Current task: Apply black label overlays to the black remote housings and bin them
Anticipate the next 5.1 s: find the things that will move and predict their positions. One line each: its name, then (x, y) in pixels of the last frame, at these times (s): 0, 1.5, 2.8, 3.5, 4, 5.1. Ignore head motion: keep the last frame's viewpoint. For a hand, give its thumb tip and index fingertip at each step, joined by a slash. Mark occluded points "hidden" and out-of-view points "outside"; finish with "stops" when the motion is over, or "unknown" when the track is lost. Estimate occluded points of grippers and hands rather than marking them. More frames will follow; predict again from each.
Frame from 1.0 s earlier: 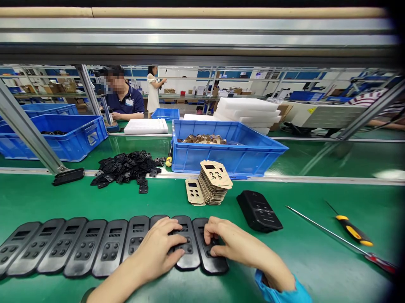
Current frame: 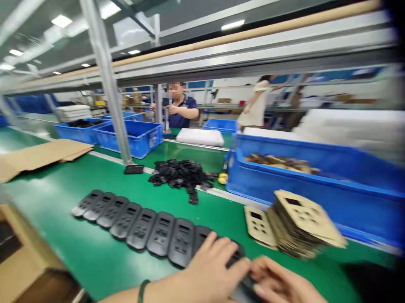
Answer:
black remote housing: (244, 282) (244, 282) (251, 265) (250, 271) (252, 273) (254, 273)
black label overlay: hidden (275, 287) (315, 291) (286, 267) (261, 270) (258, 270)
small black button pad: hidden hidden (242, 268) (241, 277) hidden hidden
tan backing paper: hidden (241, 268) (228, 201) stops
left hand: outside/(253, 266) (250, 264)/(240, 267) (239, 257)/(229, 223) (255, 296)/(236, 235) (236, 253)/(243, 242) (250, 276)/(244, 241)

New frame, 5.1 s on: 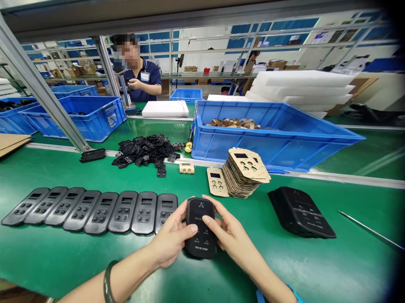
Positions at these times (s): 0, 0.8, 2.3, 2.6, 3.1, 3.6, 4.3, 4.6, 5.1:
black remote housing: (200, 229) (203, 228) (264, 243) stops
black label overlay: (201, 227) (203, 226) (264, 241) stops
black label overlay: hidden hidden (252, 165) (216, 204) (197, 220) (215, 211) (200, 217) (198, 222) (265, 197)
left hand: (201, 227)/(199, 199) (225, 265)/(205, 204) (202, 227)/(199, 202) (192, 208)/(190, 198) (197, 216)/(189, 215) (193, 209)/(192, 203) (199, 215)/(194, 211) (198, 216)/(191, 220) (189, 196)/(182, 202)
right hand: (203, 215)/(202, 197) (207, 213)/(204, 202) (264, 188)/(257, 181) (239, 203)/(235, 197) (204, 228)/(193, 202) (211, 218)/(209, 195) (208, 222)/(197, 202) (201, 227)/(195, 206) (273, 206)/(262, 179)

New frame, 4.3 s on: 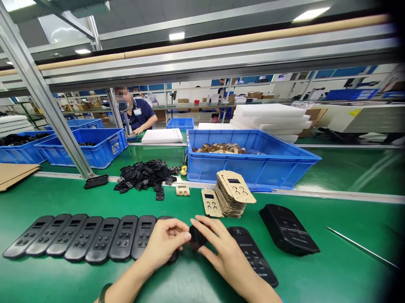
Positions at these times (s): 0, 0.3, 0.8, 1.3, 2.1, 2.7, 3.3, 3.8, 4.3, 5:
black remote housing: (167, 239) (167, 239) (167, 239) (167, 239) (189, 233) (187, 236) (187, 240) (191, 241) stops
black label overlay: (197, 237) (195, 241) (246, 214) (247, 213) (218, 240) (225, 237) (200, 243) (195, 247) stops
tan backing paper: hidden hidden (203, 221) (176, 192) stops
left hand: (194, 233)/(191, 232) (193, 234)/(189, 240) (185, 215)/(180, 223) (178, 240)/(177, 205) (188, 250)/(181, 208) (186, 253)/(184, 215) (185, 231)/(187, 218) (186, 233)/(190, 222) (191, 243)/(189, 221) (197, 247)/(192, 224)
right hand: (205, 243)/(193, 222) (199, 249)/(191, 226) (251, 221)/(243, 199) (258, 215)/(251, 197) (228, 221)/(210, 209) (228, 218)/(212, 220) (204, 228)/(203, 212) (199, 234)/(197, 218) (199, 236)/(199, 217) (196, 235)/(197, 222)

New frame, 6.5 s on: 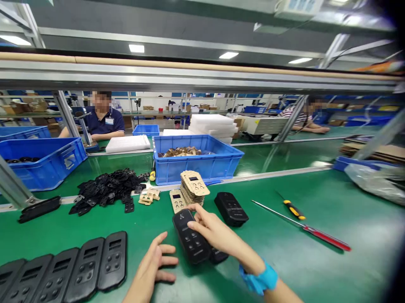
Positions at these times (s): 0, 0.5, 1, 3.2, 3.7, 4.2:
black remote housing: (217, 254) (217, 254) (231, 206) hidden hidden hidden
black remote housing: (191, 237) (208, 237) (230, 196) hidden hidden hidden
black label overlay: (191, 235) (208, 235) (231, 193) hidden (231, 200) (231, 200)
tan backing paper: hidden hidden hidden (146, 227) (143, 214) (143, 214)
left hand: (158, 242)/(165, 233) (153, 238)/(168, 242) (165, 249)/(173, 252) (139, 227)/(139, 234) (170, 247)/(176, 222) (161, 252)/(172, 241)
right hand: (190, 223)/(186, 213) (203, 232)/(202, 212) (230, 203)/(229, 184) unknown

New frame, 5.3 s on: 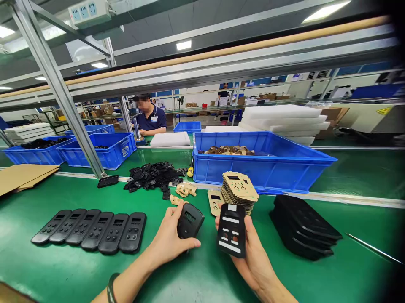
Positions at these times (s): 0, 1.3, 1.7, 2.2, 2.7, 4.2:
black remote housing: (189, 222) (201, 245) (202, 245) (201, 243) (202, 244) (202, 239)
black label overlay: (232, 230) (202, 245) (203, 245) (202, 244) (203, 244) (202, 238)
left hand: (196, 241)/(184, 201) (193, 231)/(197, 224) (198, 233)/(199, 223) (194, 230)/(200, 222) (199, 236)/(199, 222) (206, 242)/(203, 232)
right hand: (245, 214)/(223, 208) (206, 231)/(204, 218) (207, 231)/(205, 218) (207, 230)/(205, 218) (206, 231)/(206, 216) (204, 231)/(207, 215)

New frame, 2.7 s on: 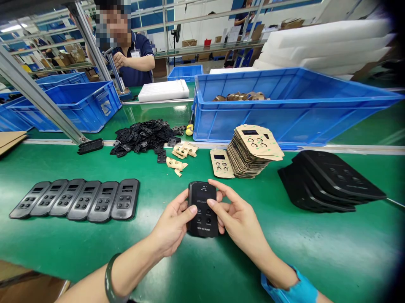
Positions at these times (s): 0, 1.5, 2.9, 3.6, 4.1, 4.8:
black remote housing: (202, 210) (203, 205) (353, 171) stops
black remote housing: (125, 199) (125, 199) (125, 199) (125, 199) (125, 199) (170, 202)
black label overlay: (203, 209) (202, 202) (354, 168) stops
black label overlay: hidden hidden (211, 183) (204, 216) (325, 174) (247, 200)
tan backing paper: hidden hidden hidden hidden (185, 182) (175, 160)
left hand: (201, 206)/(200, 187) (210, 212)/(203, 196) (193, 196)/(190, 184) (198, 205)/(190, 209) (187, 182)/(185, 180) (169, 221)/(164, 181)
right hand: (209, 198)/(209, 180) (207, 198)/(209, 178) (234, 178)/(226, 167) (200, 226)/(194, 195) (373, 173)/(324, 150) (279, 195)/(236, 174)

